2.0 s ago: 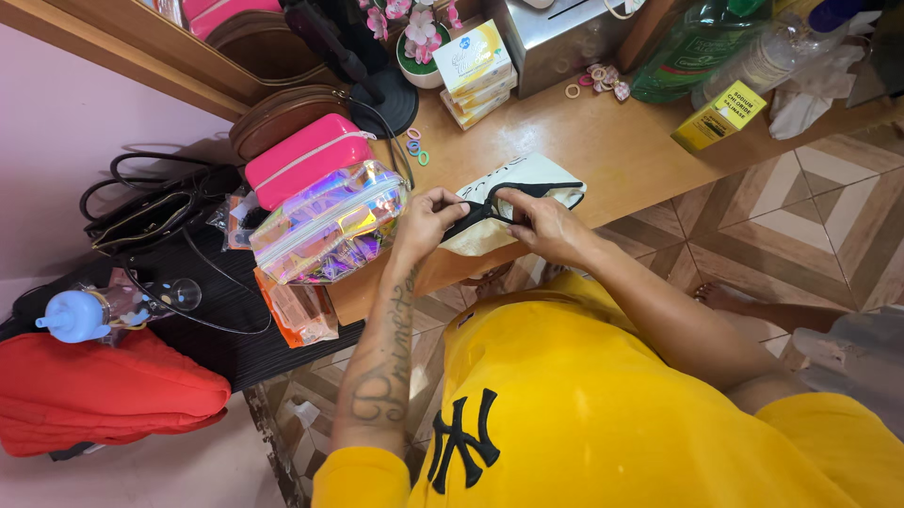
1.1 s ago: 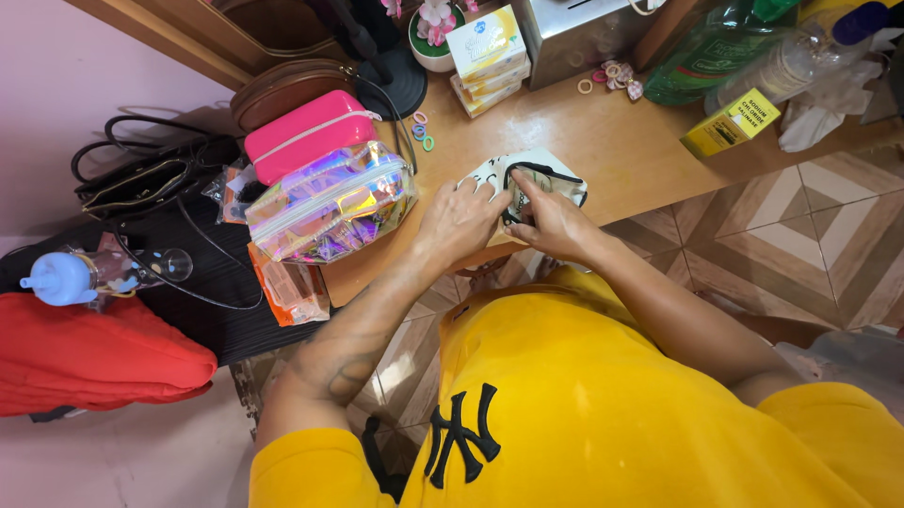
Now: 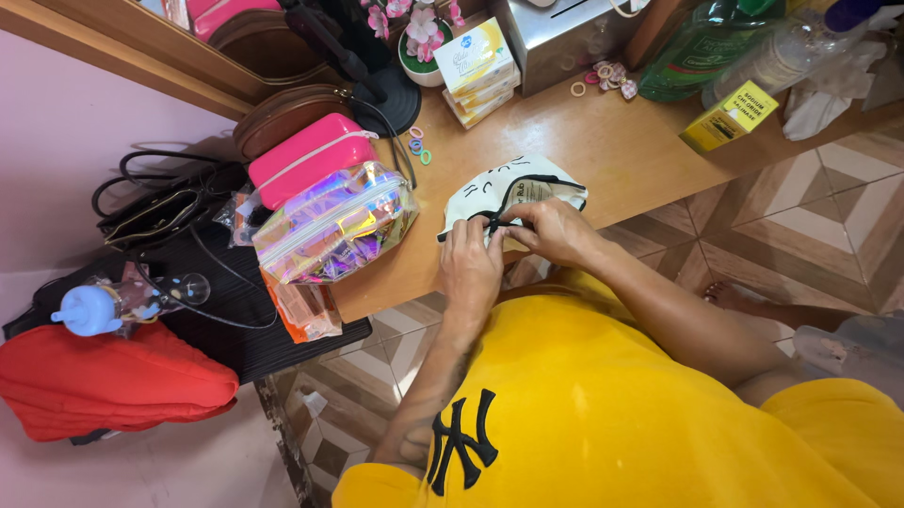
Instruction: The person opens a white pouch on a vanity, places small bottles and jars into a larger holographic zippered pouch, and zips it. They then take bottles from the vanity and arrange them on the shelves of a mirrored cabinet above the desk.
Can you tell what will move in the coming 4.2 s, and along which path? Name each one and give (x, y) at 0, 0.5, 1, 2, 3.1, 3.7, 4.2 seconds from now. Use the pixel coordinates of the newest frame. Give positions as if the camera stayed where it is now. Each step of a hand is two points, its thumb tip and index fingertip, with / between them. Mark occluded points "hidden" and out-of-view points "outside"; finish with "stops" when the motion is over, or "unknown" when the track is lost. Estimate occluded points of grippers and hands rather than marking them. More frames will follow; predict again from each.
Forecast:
white cat-face pouch with black zipper: (513, 196) (509, 196) (504, 203) (529, 192) (514, 188) (517, 188) (580, 182)
small white jar: hidden hidden (473, 220) (635, 133) (615, 138) stops
white vapor rub jar: hidden hidden (510, 206) (672, 145) (653, 151) (653, 151) hidden
clear jar with green contents: hidden hidden hidden hidden hidden (502, 215) (576, 119)
white jar with purple lid: hidden hidden hidden hidden (519, 202) (527, 200) (688, 140)
left hand: (501, 230)/(486, 221) (491, 221)/(481, 226) (435, 232)/(428, 232) (636, 159)/(642, 100) (498, 213)/(503, 199) (509, 226)/(513, 180) (603, 145)/(605, 69)
right hand: (509, 234)/(506, 220) (507, 229)/(504, 220) (509, 206)/(504, 198) (646, 156)/(684, 118) (529, 211)/(524, 169) (511, 222)/(525, 170) (659, 180)/(726, 99)

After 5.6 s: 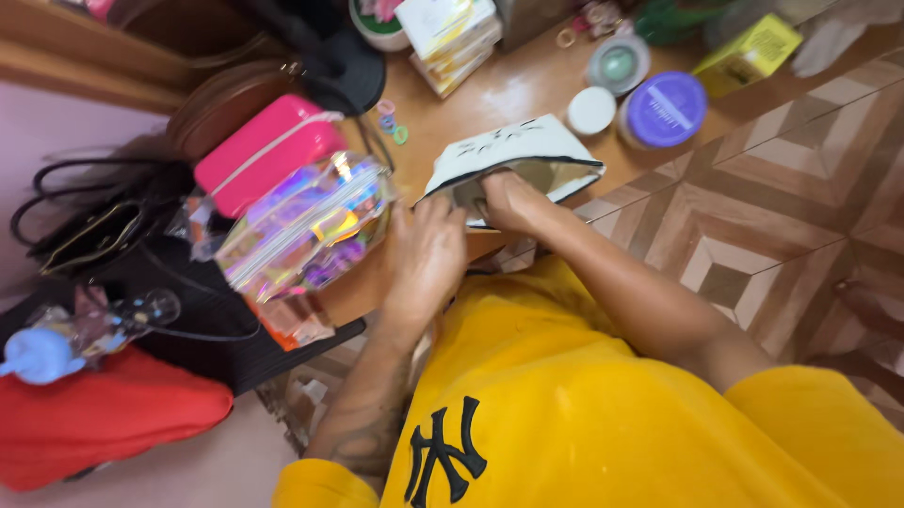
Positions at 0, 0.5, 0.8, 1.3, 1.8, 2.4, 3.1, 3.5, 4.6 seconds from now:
white cat-face pouch with black zipper: (511, 169) (494, 180) (506, 176) (516, 171) (512, 135) (500, 128) (528, 158) (506, 144) (522, 156)
round lavender compact: hidden (468, 182) (622, 144) (684, 94) (653, 75) stops
small clear bottle with green label: hidden hidden hidden hidden (530, 115) (513, 127) (571, 97) (602, 69) (676, 4)
left hand: (457, 226)/(457, 219) (441, 211)/(424, 171) (481, 220)/(480, 184) (511, 188)/(520, 164) (499, 145)/(504, 102) (491, 144)/(492, 94) (588, 76)/(586, 51) outside (482, 208)/(469, 184)
right hand: (479, 194)/(474, 180) (457, 202)/(457, 181) (631, 160)/(643, 116) (697, 109)/(740, 69) (641, 141)/(642, 121) (537, 164)/(544, 106) (551, 161)/(556, 104) (575, 164)/(571, 128) (578, 173)/(559, 128)

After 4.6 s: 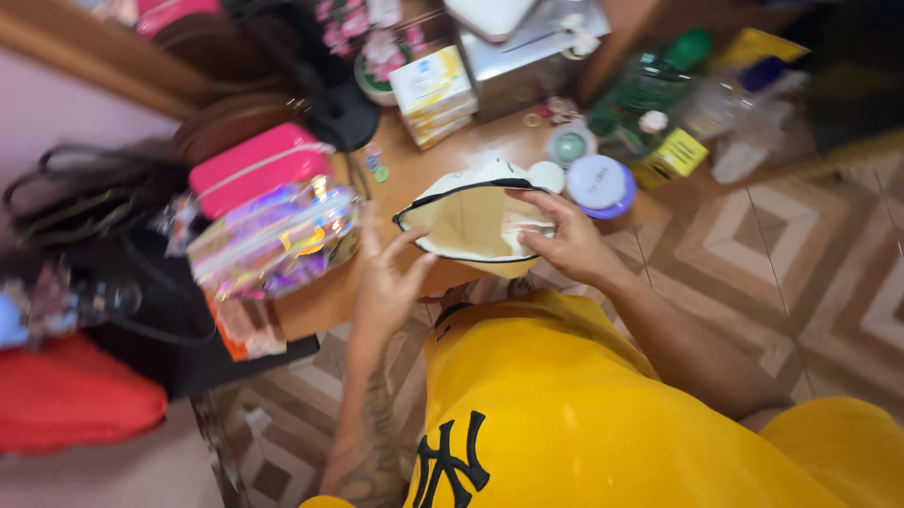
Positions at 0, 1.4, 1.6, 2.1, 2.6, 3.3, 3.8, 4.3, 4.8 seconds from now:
white cat-face pouch with black zipper: (477, 216) (46, 336) (125, 323) (171, 315) stops
holographic zippered pouch: (275, 240) (275, 240) (275, 240) (275, 240) (264, 233) (439, 211) (435, 200) (424, 184) (413, 178)
left hand: (431, 252)/(423, 230) (9, 412)/outside (132, 373)/(100, 369) (170, 325)/(153, 322) (201, 248)/(219, 241) (381, 177)/(379, 172) (509, 243)/(513, 198) (493, 240)/(509, 202) (465, 218)/(472, 207)
right hand: (519, 238)/(510, 198) (312, 285)/(305, 271) (311, 269)/(308, 258) (313, 225)/(323, 194) (294, 218)/(322, 183) (512, 228)/(520, 208) (524, 231)/(526, 213) (512, 225)/(524, 207) (497, 223)/(497, 215)

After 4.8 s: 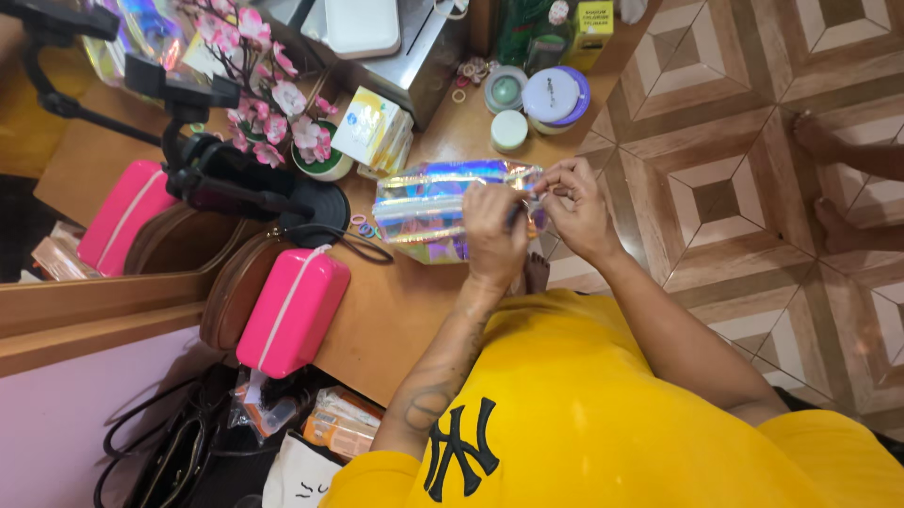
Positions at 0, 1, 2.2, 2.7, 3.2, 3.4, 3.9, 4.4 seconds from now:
white bottle with pink cap: hidden (486, 173) (505, 64) (470, 118) stops
white tube with gold cap: hidden (502, 209) (497, 210) (495, 206) (506, 93) (523, 15) (472, 84) (475, 85)
pale tube with dark cap: hidden hidden hidden hidden (476, 210) (476, 210) (476, 210) (494, 195)
left hand: (522, 209)/(525, 194) (466, 207)/(454, 157) (478, 232)/(455, 196) (467, 230)/(459, 199) (454, 155)/(430, 105) (445, 175)/(446, 165) (476, 213)/(481, 196) (498, 218)/(495, 161)
right hand: (543, 196)/(539, 190) (527, 218)/(516, 176) (512, 90)/(512, 39) (486, 128)/(466, 74) (558, 80)/(551, 68) outside (479, 76)/(473, 64) (534, 164)/(532, 150)

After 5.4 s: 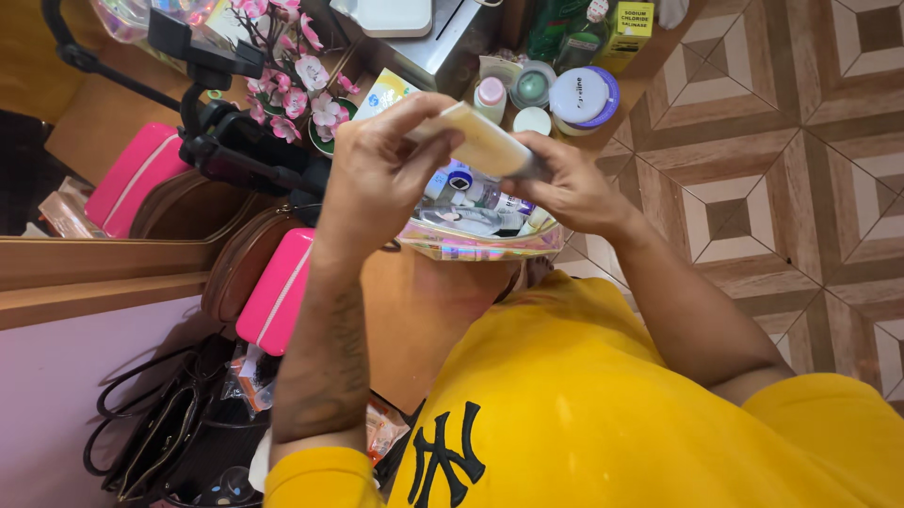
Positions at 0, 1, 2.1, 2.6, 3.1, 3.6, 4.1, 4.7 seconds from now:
holographic zippered pouch: (480, 212) (480, 212) (439, 260) (441, 276) (449, 275) stops
pale tube with dark cap: (484, 144) (473, 63) (462, 90) stops
white roll-on with blue label: hidden hidden (439, 232) (504, 120) (488, 155) (483, 161) stops
white-capped bottle with purple label: hidden hidden hidden (477, 278) (477, 268) (417, 217) (463, 134) (451, 140)
flat clear bottle with white cap: hidden hidden hidden hidden hidden (419, 283) (428, 285) (437, 277)
left hand: (461, 131)/(460, 108) (461, 70)/(463, 65) (409, 308)/(407, 309) (458, 274)/(478, 251) (450, 269)/(478, 244) (421, 210)/(408, 182) (465, 132)/(456, 115) (423, 289)/(433, 263)
right hand: (506, 188)/(493, 151) (492, 185)/(476, 152) (454, 239)/(461, 231) (509, 142)/(523, 67) (491, 164)/(492, 130) (528, 208)/(531, 190) (457, 290)/(439, 261) (473, 302)/(434, 264)

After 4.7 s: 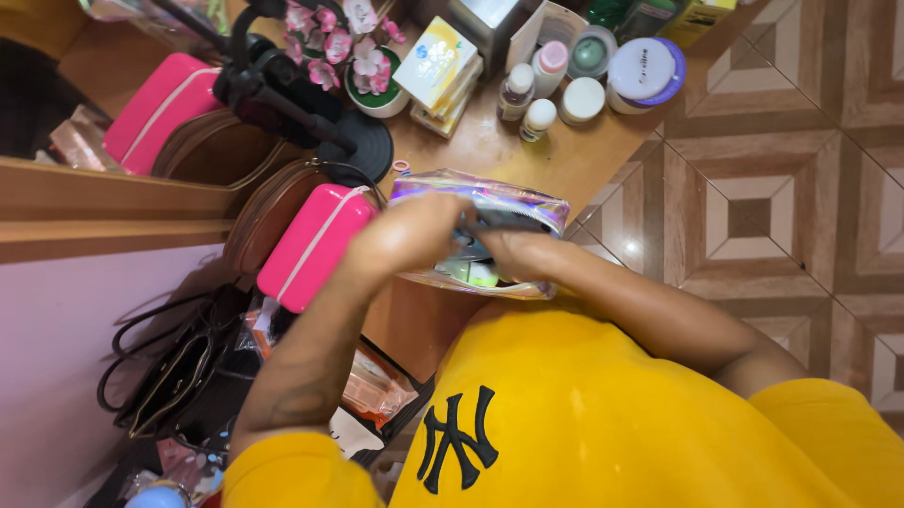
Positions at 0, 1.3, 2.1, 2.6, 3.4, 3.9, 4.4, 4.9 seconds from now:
holographic zippered pouch: (480, 233) (469, 227) (460, 245) (474, 244) (473, 243) (472, 254) (473, 246) (473, 246)
flat clear bottle with white cap: (470, 237) (468, 112) stops
small yellowish glass bottle: hidden hidden (479, 220) (507, 142) (500, 144) stops
small bottle with round white cap: hidden hidden (475, 276) (475, 276) (475, 276) (477, 287) (460, 252) (599, 95)
left hand: (451, 248)/(464, 223) (450, 217)/(452, 213) (483, 243)/(481, 191) (453, 260)/(462, 243) (477, 277)/(483, 264) (468, 287)/(491, 270) (454, 264)/(471, 232) (474, 209)/(469, 190)
right hand: (499, 268)/(461, 225) (461, 113)/(463, 86) (499, 224)/(485, 190) (505, 146)/(500, 127) (504, 144)/(503, 128) (560, 147)/(561, 129) (537, 190)/(528, 170) (566, 126)/(584, 80)

